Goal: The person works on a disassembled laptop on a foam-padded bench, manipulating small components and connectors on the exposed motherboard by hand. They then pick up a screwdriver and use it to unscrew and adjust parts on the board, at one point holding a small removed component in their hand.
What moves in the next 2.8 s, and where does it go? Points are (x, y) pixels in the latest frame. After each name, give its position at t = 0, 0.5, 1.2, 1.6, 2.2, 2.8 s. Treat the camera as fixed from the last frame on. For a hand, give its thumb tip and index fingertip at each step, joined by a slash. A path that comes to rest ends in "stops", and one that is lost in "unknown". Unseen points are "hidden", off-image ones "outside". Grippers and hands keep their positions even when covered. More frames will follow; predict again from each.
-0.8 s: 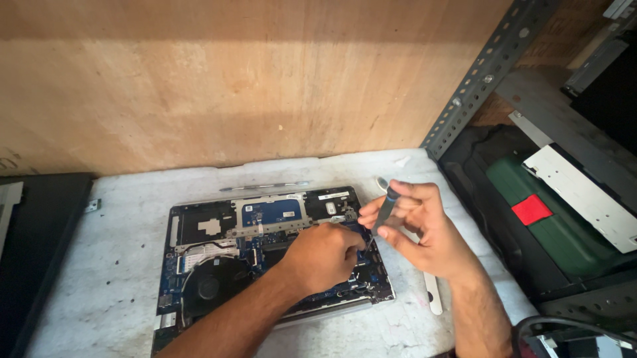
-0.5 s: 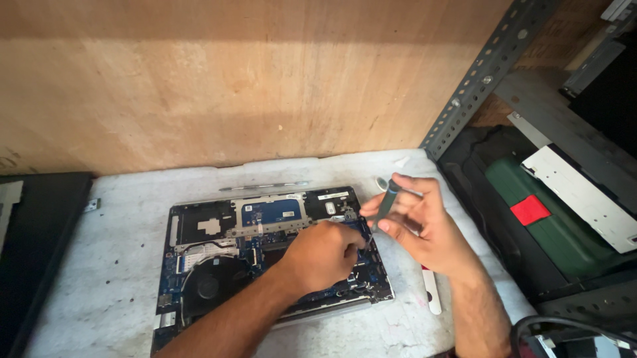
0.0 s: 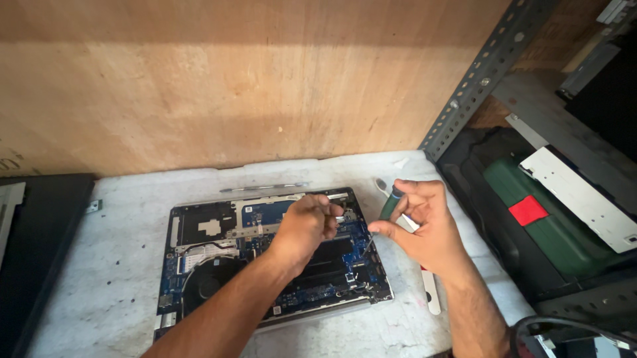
green-handled screwdriver: (386, 212) (383, 215) (387, 217) (386, 214) (405, 202) (421, 199)
left hand: (323, 217)/(329, 207) (327, 210)/(335, 200) (331, 215)/(336, 200) (337, 217)/(346, 202) (340, 200)/(361, 205) (354, 210)/(363, 209)
right hand: (378, 228)/(397, 186) (383, 231)/(393, 195) (381, 233)/(397, 197) (377, 231)/(396, 193) (386, 216)/(431, 183) (404, 205)/(462, 174)

